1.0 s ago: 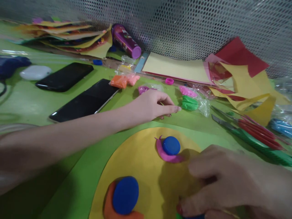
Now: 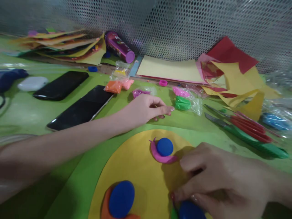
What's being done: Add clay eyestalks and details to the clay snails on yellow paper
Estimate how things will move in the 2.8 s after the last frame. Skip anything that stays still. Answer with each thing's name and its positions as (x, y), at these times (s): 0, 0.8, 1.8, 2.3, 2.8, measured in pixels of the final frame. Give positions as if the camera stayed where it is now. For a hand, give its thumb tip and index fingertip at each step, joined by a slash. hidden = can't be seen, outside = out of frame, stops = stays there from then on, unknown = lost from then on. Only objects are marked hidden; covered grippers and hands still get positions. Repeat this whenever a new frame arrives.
left hand: (175, 110)/(169, 115) (189, 123)/(181, 135) (189, 122)/(183, 127) (190, 125)/(183, 130) (178, 111)/(174, 115)
right hand: (193, 191)/(174, 207) (190, 129)/(188, 130) (198, 122)/(194, 122) (194, 129)/(191, 126) (186, 116)/(182, 118)

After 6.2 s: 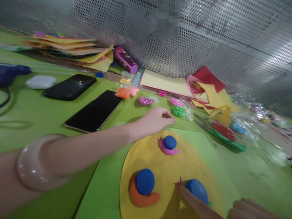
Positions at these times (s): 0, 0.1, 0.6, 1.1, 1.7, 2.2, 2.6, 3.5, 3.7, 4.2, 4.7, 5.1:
left hand: (176, 121)/(173, 122) (176, 121)/(173, 122) (177, 122)/(174, 122) (180, 120)/(176, 123) (181, 116)/(177, 120) (180, 115)/(178, 120) (179, 113)/(177, 118) (174, 110)/(172, 115) (173, 110)/(172, 115) (173, 111)/(173, 115) (174, 110)/(173, 115) (169, 104)/(170, 109)

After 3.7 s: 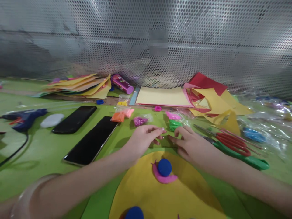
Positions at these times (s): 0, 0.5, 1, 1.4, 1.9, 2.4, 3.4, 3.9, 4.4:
left hand: (163, 129)/(165, 133) (164, 129)/(165, 133) (164, 129)/(165, 133) (157, 123)/(160, 128) (155, 121)/(157, 125) (155, 121)/(157, 126) (155, 121)/(155, 126) stops
right hand: (180, 145)/(171, 142) (202, 151)/(174, 142) (180, 154)/(166, 153) (171, 143)/(167, 143) (174, 143)/(163, 138) (173, 140)/(165, 137) (125, 203)/(136, 205) (129, 200)/(131, 207) (130, 199)/(129, 207)

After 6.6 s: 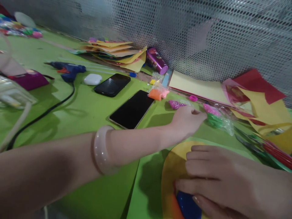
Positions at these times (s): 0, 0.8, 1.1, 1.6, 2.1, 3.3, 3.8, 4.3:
left hand: (207, 115)/(199, 121) (208, 116)/(204, 123) (208, 116)/(205, 125) (208, 118)/(206, 125) (209, 118)/(205, 125) (209, 121)/(206, 126) (211, 122)/(207, 126) (209, 120)/(210, 125)
right hand: (192, 195)/(194, 206) (188, 186)/(176, 197) (186, 180)/(175, 188) (171, 186)/(188, 170) (167, 190)/(185, 171) unknown

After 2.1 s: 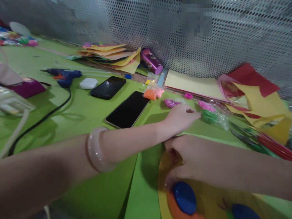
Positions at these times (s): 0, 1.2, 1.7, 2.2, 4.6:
left hand: (202, 114)/(199, 121) (203, 117)/(200, 122) (204, 117)/(201, 122) (203, 116)/(205, 121) (193, 136)/(208, 136)

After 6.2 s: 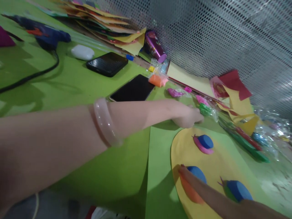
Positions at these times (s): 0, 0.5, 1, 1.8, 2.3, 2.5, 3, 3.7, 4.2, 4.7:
small plastic bag of purple clay: (175, 92) (175, 92) (175, 92) (200, 107) (201, 112) (203, 110) (203, 111) (203, 112) (207, 118) (205, 97)
left hand: (184, 122)/(200, 125) (187, 122)/(201, 125) (197, 120)/(205, 122) (209, 112)/(212, 107) (212, 114)/(211, 115) (214, 112)/(212, 114) (219, 111)/(217, 112) (219, 102)/(209, 106) (220, 104)/(210, 110) (177, 83)/(174, 85)

